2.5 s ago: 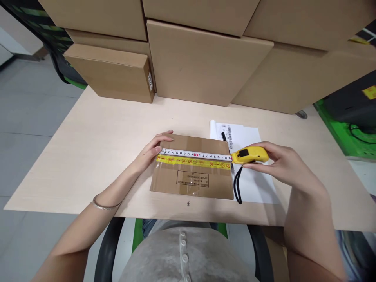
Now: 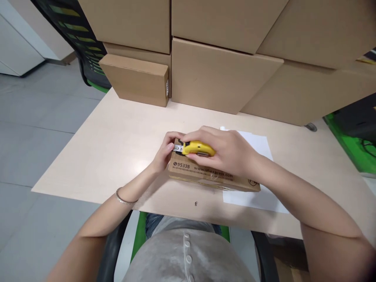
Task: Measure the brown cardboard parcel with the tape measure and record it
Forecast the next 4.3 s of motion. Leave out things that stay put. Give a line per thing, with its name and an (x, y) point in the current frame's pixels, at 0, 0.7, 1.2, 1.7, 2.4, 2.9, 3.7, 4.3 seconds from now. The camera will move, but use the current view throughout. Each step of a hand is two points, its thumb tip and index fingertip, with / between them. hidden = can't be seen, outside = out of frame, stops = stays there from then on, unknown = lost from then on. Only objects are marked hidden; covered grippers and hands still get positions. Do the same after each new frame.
brown cardboard parcel with yellow tape: (211, 169) (211, 169) (211, 169) (207, 159) (211, 163) stops
yellow tape measure: (198, 149) (282, 166) (264, 158) (264, 146) (246, 148) (208, 125) (253, 136) (227, 133)
left hand: (171, 144)/(179, 141) (174, 146)/(180, 139) (174, 147)/(179, 140) (166, 170)/(173, 148) (186, 206)/(201, 182) (191, 115)/(205, 124) (201, 129)/(205, 129) (198, 130)/(205, 128)
right hand: (190, 154)/(182, 143) (269, 170)/(268, 159) (250, 164)/(243, 146) (246, 149)/(256, 140) (241, 143)/(238, 144) (200, 134)/(203, 123) (241, 143)/(244, 135) (218, 140)/(223, 133)

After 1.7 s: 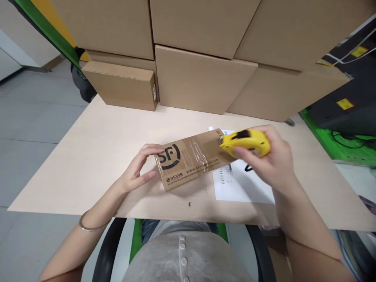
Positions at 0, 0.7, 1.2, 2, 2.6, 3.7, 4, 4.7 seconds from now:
brown cardboard parcel with yellow tape: (194, 159) (200, 163) (199, 165) (199, 165) (199, 165) (198, 163) (196, 166) (195, 164)
yellow tape measure: (246, 143) (232, 146) (195, 127) (236, 134) (214, 133) (242, 156) (223, 164) (209, 174)
left hand: (155, 173)/(162, 151) (177, 208)/(189, 182) (177, 118)/(191, 126) (188, 130)/(192, 130) (185, 132)/(192, 129) unknown
right hand: (228, 147)/(237, 138) (225, 141)/(224, 143) (186, 136)/(189, 125) (225, 142)/(228, 134) (203, 140)/(209, 133) (237, 148)/(239, 155) (219, 156)/(221, 160) (226, 158)/(238, 167)

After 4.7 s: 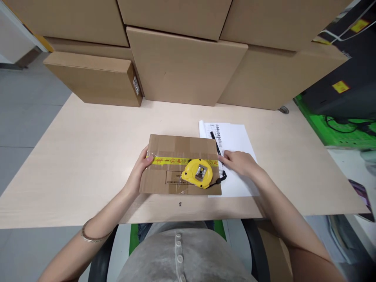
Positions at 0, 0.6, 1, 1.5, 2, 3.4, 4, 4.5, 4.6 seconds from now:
black pen: (216, 146) (246, 147) stops
right hand: (217, 154)/(230, 162) (218, 152)/(224, 154) (216, 154)/(225, 156) (217, 153)/(225, 158) stops

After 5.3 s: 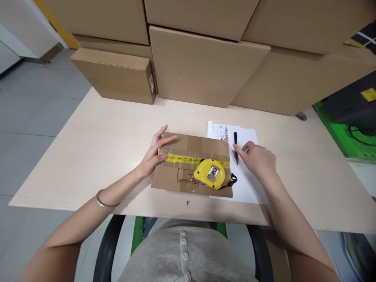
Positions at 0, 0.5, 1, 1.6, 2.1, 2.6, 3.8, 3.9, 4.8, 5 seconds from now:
yellow tape measure: (210, 173) (198, 167) (184, 155) (249, 164) (185, 158) (256, 147) (162, 146) (166, 147) (270, 160) (238, 159)
left hand: (166, 154)/(173, 138) (151, 140)/(175, 140) (164, 155)/(174, 144) (163, 153)/(172, 144) (152, 141)/(173, 144) (158, 135)/(170, 138) unknown
right hand: (234, 146)/(240, 155) (188, 178)/(196, 156) (180, 164)/(176, 148) (241, 172)/(241, 155) (180, 166)/(180, 159) (246, 141)/(244, 148) (156, 157)/(150, 136) (158, 157)/(152, 138) (261, 168)/(261, 148) (230, 170)/(234, 157)

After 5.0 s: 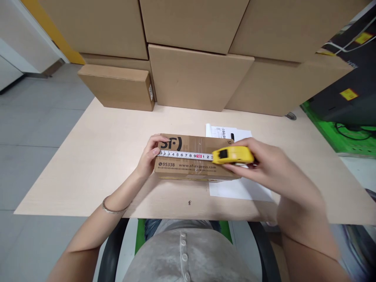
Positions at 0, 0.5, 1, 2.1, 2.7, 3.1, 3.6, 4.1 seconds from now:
brown cardboard parcel with yellow tape: (197, 157) (199, 158) (201, 170) (205, 168) (205, 168) (205, 168) (205, 168) (200, 159)
yellow tape measure: (233, 155) (208, 153) (250, 133) (203, 132) (239, 136) (242, 133) (211, 127) (238, 125)
left hand: (158, 148)/(165, 142) (149, 155)/(166, 142) (170, 199)/(181, 166) (185, 130)/(197, 133) (187, 133)/(199, 134) (184, 134)/(199, 134) (176, 164)/(188, 134) (183, 188)/(179, 170)
right hand: (226, 165)/(229, 154) (204, 160)/(205, 147) (241, 130)/(242, 133) (197, 141)/(198, 132) (230, 146)/(234, 137) (231, 143)/(235, 135) (201, 138)/(210, 125) (235, 119)/(233, 127)

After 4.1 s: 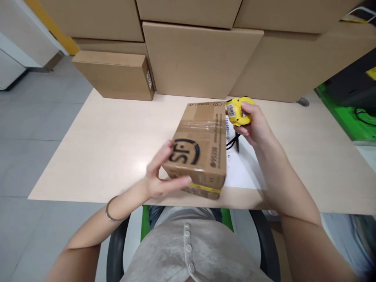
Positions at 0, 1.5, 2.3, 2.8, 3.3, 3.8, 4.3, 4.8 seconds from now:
brown cardboard parcel with yellow tape: (199, 146) (196, 155) stops
yellow tape measure: (240, 110) (200, 162) stops
black pen: (236, 142) (236, 142) (260, 141) (256, 138) stops
left hand: (181, 176)/(177, 158) (165, 148)/(168, 131) stops
right hand: (237, 102)/(235, 113) (231, 143)/(240, 153) (232, 146)/(241, 149) (229, 147)/(238, 151) stops

